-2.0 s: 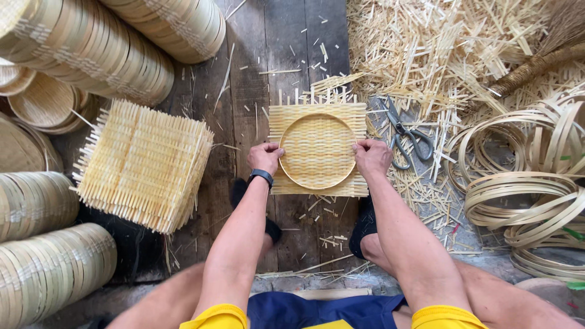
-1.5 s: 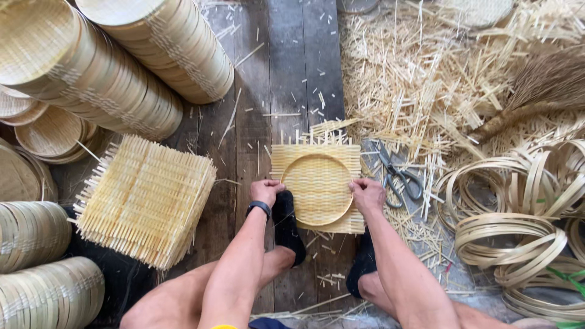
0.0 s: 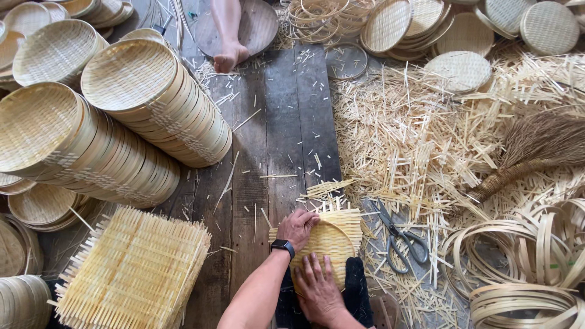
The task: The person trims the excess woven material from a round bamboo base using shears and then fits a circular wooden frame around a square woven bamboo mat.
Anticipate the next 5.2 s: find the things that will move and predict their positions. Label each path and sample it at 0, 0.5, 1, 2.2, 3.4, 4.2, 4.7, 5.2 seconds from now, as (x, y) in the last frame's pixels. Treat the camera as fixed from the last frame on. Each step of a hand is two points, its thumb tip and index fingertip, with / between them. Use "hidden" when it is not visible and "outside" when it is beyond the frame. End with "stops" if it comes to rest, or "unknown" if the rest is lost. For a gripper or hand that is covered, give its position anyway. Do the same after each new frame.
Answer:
woven bamboo mat forming a round tray: (323, 249) (322, 248) (320, 257) (320, 253) (348, 232) (322, 263) (332, 253) (335, 253)
round wooden mold with block base: hidden hidden hidden hidden hidden (325, 262) (334, 253) (335, 251)
large metal shears: (397, 237) (397, 237) (397, 237) (397, 237) (397, 237) (394, 240) (403, 263) (371, 243)
left hand: (318, 219)/(316, 217) (317, 218)/(316, 217) (317, 213)/(315, 213) (292, 217)/(285, 212) (338, 244)/(340, 229) (343, 276)/(332, 240) (338, 274)/(352, 238) (353, 248)/(321, 228)
right hand: (300, 297)/(298, 266) (303, 281)/(306, 272) (327, 214)/(325, 211) (303, 213)/(309, 214) (477, 245)/(481, 244) (400, 265)/(407, 253) (394, 272)/(408, 276) (380, 249)/(389, 246)

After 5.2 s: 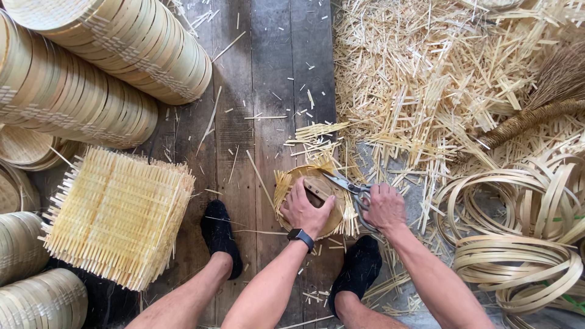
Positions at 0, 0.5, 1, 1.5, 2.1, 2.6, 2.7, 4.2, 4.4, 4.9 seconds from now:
woven bamboo mat forming a round tray: (314, 201) (309, 202) (312, 206) (308, 205) (305, 207) (302, 207) stops
round wooden mold with block base: (314, 199) (312, 201) (315, 205) (311, 205) (307, 207) (304, 207) stops
large metal shears: (356, 192) (352, 189) (349, 187) (350, 190) (346, 189) (360, 192) (362, 199) (361, 200) (346, 190) (344, 189)
bunch of woven bamboo offcuts: hidden hidden hidden hidden hidden hidden hidden (348, 192) (346, 189) (342, 205)
left hand: (333, 198)/(301, 176) (330, 206)/(305, 176) (328, 219)/(315, 182) (324, 210)/(290, 178) (319, 220)/(302, 179) (310, 227)/(305, 180) (310, 225)/(303, 179) (299, 225)/(298, 180) (300, 224)/(298, 180) (318, 222)/(310, 184)
right hand: (367, 198)/(378, 195) (370, 190)/(375, 191) (352, 198)/(372, 188) (354, 201)/(372, 190) (349, 197)/(367, 194) (362, 204)/(380, 193) (363, 212)/(382, 199) (369, 201)/(373, 195) (348, 198)/(367, 187) (359, 196)/(367, 189)

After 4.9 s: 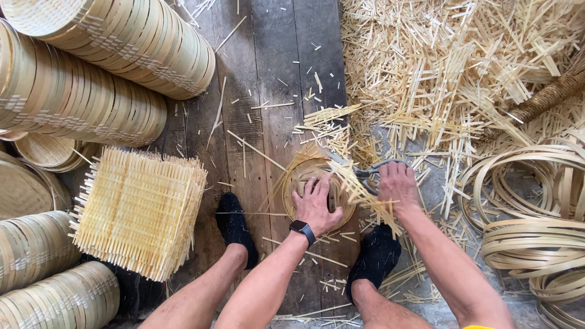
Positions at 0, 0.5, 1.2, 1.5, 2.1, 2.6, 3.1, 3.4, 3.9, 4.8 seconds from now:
woven bamboo mat forming a round tray: (319, 193) (317, 193) (316, 196) (312, 191) (319, 194) (316, 193) (319, 198) (320, 181) (324, 181) (326, 189)
large metal shears: (364, 175) (361, 172) (365, 175) (362, 172) (360, 170) (363, 172) (395, 164) (494, 192) (467, 181) (408, 169)
bunch of woven bamboo offcuts: (364, 192) (368, 195) (372, 197) (369, 190) (369, 184) (368, 178) (387, 172) (399, 180) (416, 173) hidden
left hand: (338, 210)/(327, 171) (328, 214)/(334, 182) (323, 215)/(338, 197) (334, 206)/(300, 172) (327, 216)/(318, 173) (319, 220)/(322, 179) (317, 223)/(326, 183) (338, 199)/(310, 163) (343, 198)/(314, 163) (334, 193)/(309, 169)
right hand: (381, 182)/(390, 174) (370, 182)/(386, 171) (389, 172)/(391, 175) (389, 173)/(388, 172) (389, 173)/(387, 170) (396, 178)/(393, 176) (404, 173)/(408, 175) (489, 199)/(519, 206) (461, 190)/(474, 187) (408, 177)/(418, 185)

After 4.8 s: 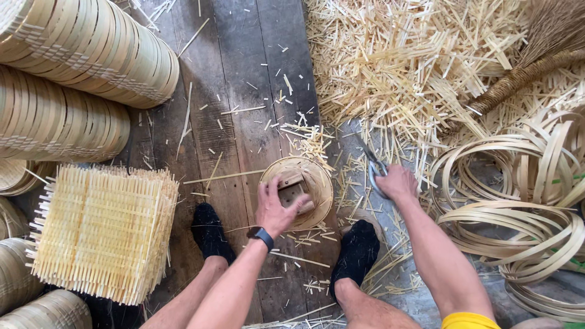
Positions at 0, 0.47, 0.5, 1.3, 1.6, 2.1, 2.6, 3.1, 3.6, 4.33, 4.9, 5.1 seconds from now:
woven bamboo mat forming a round tray: (296, 194) (296, 198) (296, 198) (292, 199) (292, 199) (292, 200) (295, 199) (287, 199) (296, 180) (259, 184) (235, 187) (245, 187)
round wooden mold with block base: (293, 193) (291, 201) (291, 201) (291, 201) (291, 201) (291, 201) (291, 201) (285, 196) (304, 189) (331, 193) (312, 200) (318, 206)
left hand: (305, 197)/(278, 175) (309, 166)/(303, 160) (310, 167)/(304, 162) (260, 175)/(258, 174) (260, 189)/(257, 187) (262, 214)/(261, 217) (274, 224)/(271, 225) (279, 224)/(277, 225) (274, 201)/(276, 185) (220, 181)/(226, 177) (173, 178)/(195, 179) (188, 173)/(206, 176)
right hand: (376, 172)/(386, 179) (328, 191)/(333, 188) (326, 190)/(330, 188) (326, 202)/(334, 196) (324, 202)/(331, 199) (323, 211)/(329, 210) (326, 209)/(332, 211) (309, 205)/(314, 169) (291, 213)/(324, 173) (344, 211)/(344, 175) (351, 203)/(337, 190) (350, 208)/(344, 203)

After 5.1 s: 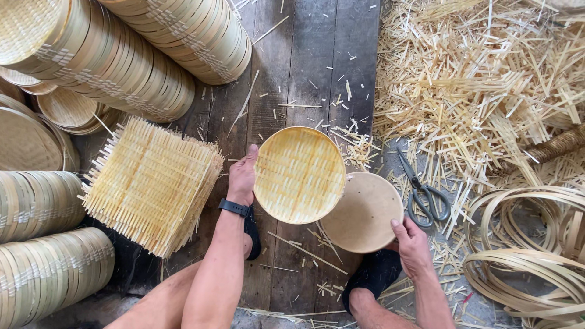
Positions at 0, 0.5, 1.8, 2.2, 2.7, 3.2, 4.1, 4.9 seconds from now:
woven bamboo mat forming a round tray: (299, 175) (323, 189) outside outside outside outside outside outside
round wooden mold with block base: (362, 212) (331, 193) stops
left hand: (254, 148)/(266, 155) (297, 151)/(300, 156) outside outside outside outside outside (194, 197)/(175, 181)
right hand: (394, 222)/(387, 216) (372, 217)/(372, 210) (368, 234)/(369, 230) (367, 232)/(368, 226) (364, 231)/(367, 223) (365, 230)/(368, 226) (365, 227)/(369, 223) (377, 233)/(378, 230)

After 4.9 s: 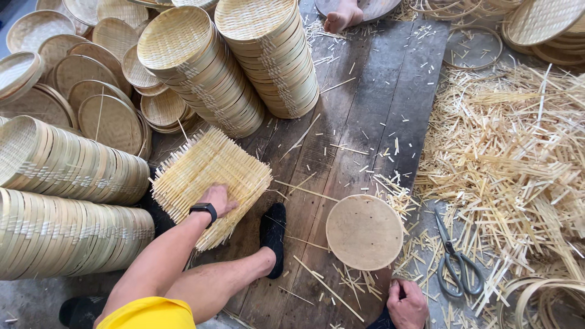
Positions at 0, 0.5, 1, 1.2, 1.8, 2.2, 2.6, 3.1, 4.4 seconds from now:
square woven bamboo mat: (211, 185) (211, 186) (296, 170) (360, 227) (366, 230) (368, 231) (369, 228) (376, 222) (376, 222)
left hand: (236, 203)/(224, 185) (232, 203)/(226, 187) (289, 200)/(297, 192) (344, 268)/(358, 254) (330, 220)/(325, 212) (332, 220)/(320, 205) (351, 262)/(377, 232) (359, 259)/(385, 230) (363, 265)/(389, 231)
right hand: (395, 281)/(397, 278) (397, 282)/(397, 281) (399, 273)/(398, 273) (424, 254)/(402, 250) (402, 249)/(406, 245) (402, 248)/(408, 245) (402, 248)/(408, 245) (511, 303)/(521, 302) outside

